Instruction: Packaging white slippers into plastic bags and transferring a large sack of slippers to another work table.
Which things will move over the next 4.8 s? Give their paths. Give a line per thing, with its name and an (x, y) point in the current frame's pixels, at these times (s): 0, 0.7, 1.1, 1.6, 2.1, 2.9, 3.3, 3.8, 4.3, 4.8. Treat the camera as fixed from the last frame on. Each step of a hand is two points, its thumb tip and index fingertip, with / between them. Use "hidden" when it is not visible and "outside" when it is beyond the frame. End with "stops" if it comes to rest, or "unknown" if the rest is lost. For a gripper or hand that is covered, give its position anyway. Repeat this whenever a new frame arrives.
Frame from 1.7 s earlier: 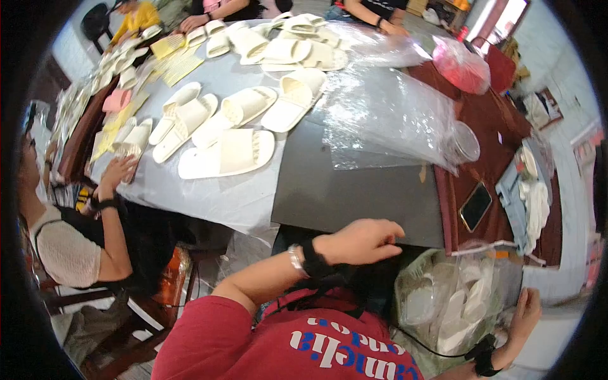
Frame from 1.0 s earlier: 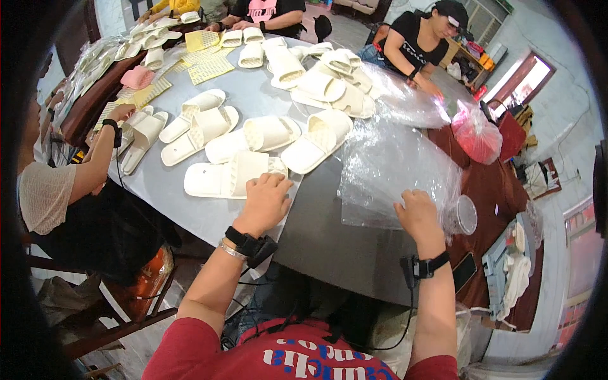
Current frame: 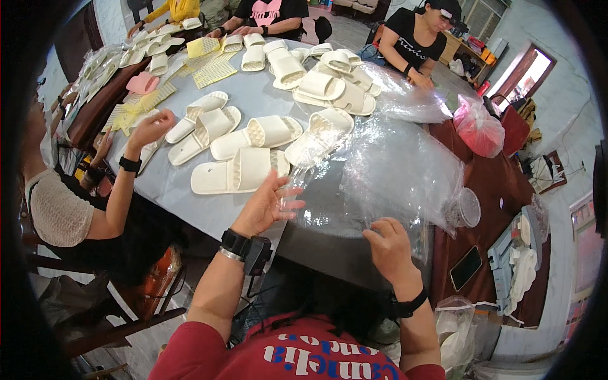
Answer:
pair of white slippers: (247, 155) (247, 155) (247, 155) (247, 155) (247, 155) (247, 155) (247, 155) (247, 155) (247, 155) (260, 161)
clear plastic bag: (356, 185) (359, 225) (324, 203) (302, 217) (391, 82) (419, 111) (419, 111) (419, 111) hidden hidden
clear plastic bag: hidden hidden hidden (414, 172) (390, 200) (370, 214) (385, 195) (409, 183) (388, 183) (435, 197)
left hand: (277, 172)/(294, 180) (308, 210)/(315, 215) (235, 181)/(249, 185) (202, 190)/(224, 192) (375, 197)/(385, 155) (353, 242)/(356, 230) (361, 215)/(357, 214) (370, 187)/(382, 193) (342, 211)/(357, 212) (234, 165)/(234, 147)
right hand: (375, 238)/(371, 232) (364, 257)/(373, 239) (411, 252)/(424, 227) (392, 247)/(401, 226) (419, 232)/(417, 222) (394, 267)/(397, 259) (398, 272)/(439, 249) (359, 253)/(398, 221) (396, 237)/(400, 228) (497, 240)/(498, 225)

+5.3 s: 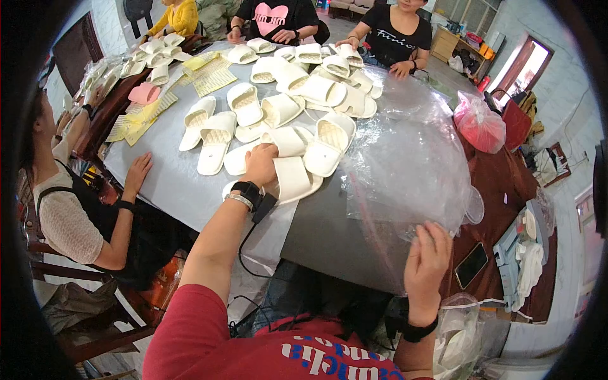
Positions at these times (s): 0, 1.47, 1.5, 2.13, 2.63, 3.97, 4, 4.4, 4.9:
pair of white slippers: (277, 165) (365, 217) (365, 216) (369, 218) (351, 210) (446, 358) (447, 354) (450, 350) (458, 344)
clear plastic bag: (409, 185) (387, 215) (387, 216) (354, 228) (342, 221) (444, 350) (447, 347) (448, 344) (457, 339)
clear plastic bag: hidden hidden hidden (425, 174) (425, 174) (425, 174) (425, 174) (412, 169) (415, 174)
left hand: (276, 164)/(276, 155) (345, 230)/(342, 222) (348, 229)/(345, 222) (300, 219)/(299, 201) (277, 218)/(274, 209) (374, 223)/(374, 212) (378, 217)/(378, 207) (392, 180)/(389, 167) (381, 124)/(377, 126)
right hand: (419, 241)/(422, 227) (328, 252)/(337, 237) (326, 255)/(335, 240) (376, 231)/(381, 208) (365, 209)/(362, 197) (452, 367)/(466, 362) (453, 366)/(467, 361) (461, 351)/(475, 344) (457, 332)/(469, 324)

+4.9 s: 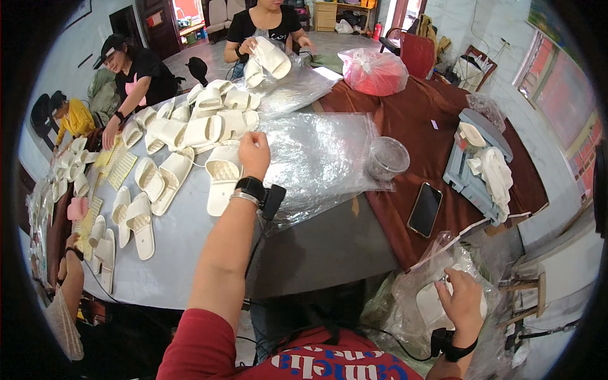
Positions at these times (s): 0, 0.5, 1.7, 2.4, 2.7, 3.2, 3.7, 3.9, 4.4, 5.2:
white slipper: (223, 179) (223, 179) (207, 200) (220, 234) (224, 238) (232, 259) (218, 309) (253, 314) (289, 244) (292, 227)
white slipper: (201, 130) (201, 130) (201, 130) (201, 130) (201, 130) (226, 220) (189, 262) (232, 270) (244, 228) (250, 207)
clear plastic bag: (313, 161) (305, 196) (288, 232) (297, 229) (293, 226) (292, 224) (266, 210) (268, 215) (272, 225) (272, 239)
left hand: (261, 134)/(259, 137) (212, 157)/(214, 160) (201, 239)/(195, 215) (200, 229)/(199, 213) (209, 219)/(203, 184) (217, 243)/(216, 235) (194, 301)/(186, 287) (226, 303)/(225, 290) (252, 255)/(245, 251) (259, 244)/(250, 231)
right hand: (440, 285)/(449, 271) (400, 241)/(413, 213) (346, 246)/(343, 237) (356, 237)/(353, 230) (356, 238)/(352, 230) (346, 228)/(344, 220) (309, 222)/(303, 208) (297, 232)/(291, 220) (272, 257)/(270, 246) (281, 287)/(286, 281)

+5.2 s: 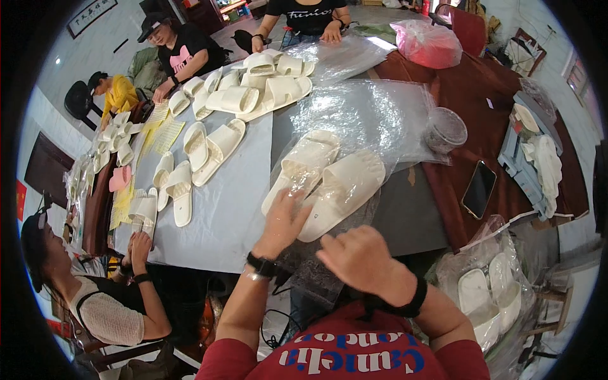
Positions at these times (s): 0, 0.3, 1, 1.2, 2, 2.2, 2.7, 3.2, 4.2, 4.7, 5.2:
white slipper: (344, 193) (335, 195) (335, 196) (345, 195) (372, 206) (374, 188) (392, 218) (498, 290) (474, 303) (483, 269) (501, 287)
white slipper: (302, 169) (297, 176) (295, 182) (299, 194) (329, 215) (331, 215) (345, 256) (469, 281) (434, 307) (439, 303) (443, 306)
clear plastic bag: (325, 198) (311, 210) (320, 213) (329, 207) (351, 214) (355, 207) (371, 243) (481, 288) (452, 307) (459, 292) (468, 298)
green woven sack of slippers: (480, 309) (480, 309) (480, 309) (480, 309) (480, 309) (480, 309) (480, 309) (480, 309) (482, 285) (494, 295) (503, 299)
left hand: (309, 207)/(300, 193) (234, 236)/(231, 231) (291, 281)/(284, 236) (287, 279)/(288, 262) (323, 258)/(305, 224) (324, 259)/(299, 222) (352, 292)/(354, 269) (457, 302)/(462, 290) (424, 257)/(428, 261) (412, 270)/(414, 273) (416, 263)/(407, 267)
right hand: (327, 253)/(333, 247) (361, 213)/(361, 204) (349, 272)/(341, 261) (377, 240)/(379, 237) (357, 212)/(376, 175) (358, 209)/(382, 175) (386, 257)/(418, 220) (493, 294)/(514, 282) (470, 314)/(486, 294) (474, 294)/(489, 273) (488, 347)/(484, 353)

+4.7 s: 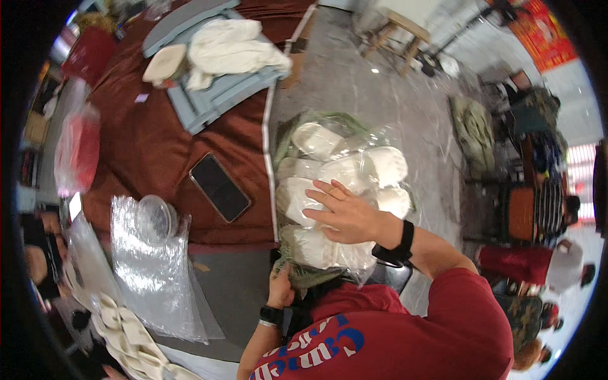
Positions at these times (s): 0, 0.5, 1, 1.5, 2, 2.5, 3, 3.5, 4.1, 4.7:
white slipper: (309, 204) (337, 192) (337, 192) (337, 192) hidden hidden hidden hidden hidden hidden
clear plastic bag: (323, 231) (333, 221) (333, 221) (333, 221) hidden hidden hidden hidden hidden hidden
green woven sack of slippers: (342, 199) (342, 197) (346, 185) (357, 171) (386, 178) (439, 143) (434, 128) (458, 118) (446, 123) (456, 134)
left hand: (289, 263)/(292, 257) (283, 257)/(286, 257) (273, 247)/(276, 253) (277, 239)/(283, 239) (298, 200)/(307, 203) (373, 118)/(372, 127) (395, 73)/(387, 73) (430, 59)/(423, 58) (456, 84)/(448, 81) (476, 123)/(469, 118)
right hand: (330, 230)/(314, 211) (401, 171)/(406, 172) (407, 149)/(407, 154) (418, 158)/(423, 161) (451, 214)/(455, 215) (476, 205)/(478, 209) (456, 201)/(456, 201) (431, 186)/(433, 186) (382, 146)/(387, 148) (378, 123)/(381, 128)

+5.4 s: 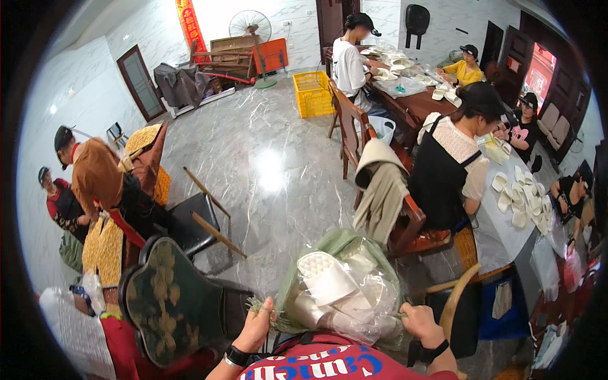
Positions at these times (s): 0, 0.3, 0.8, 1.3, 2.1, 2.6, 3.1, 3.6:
green woven sack of slippers: (340, 288) (312, 237) (284, 158) (277, 118) (254, 86) (253, 79) (250, 66) (259, 61)
left hand: (268, 299)/(274, 310) (253, 231)/(255, 242) (241, 146)/(242, 154) (243, 114)/(244, 119) (234, 82)/(233, 85) (237, 76)/(236, 78) (236, 65)/(234, 67) (245, 59)/(243, 61)
right hand: (404, 318)/(403, 313) (373, 283)/(374, 278) (323, 215)/(327, 210) (308, 141)/(310, 139) (274, 103)/(276, 102) (274, 85)/(275, 84) (260, 74)/(261, 74) (267, 68)/(268, 68)

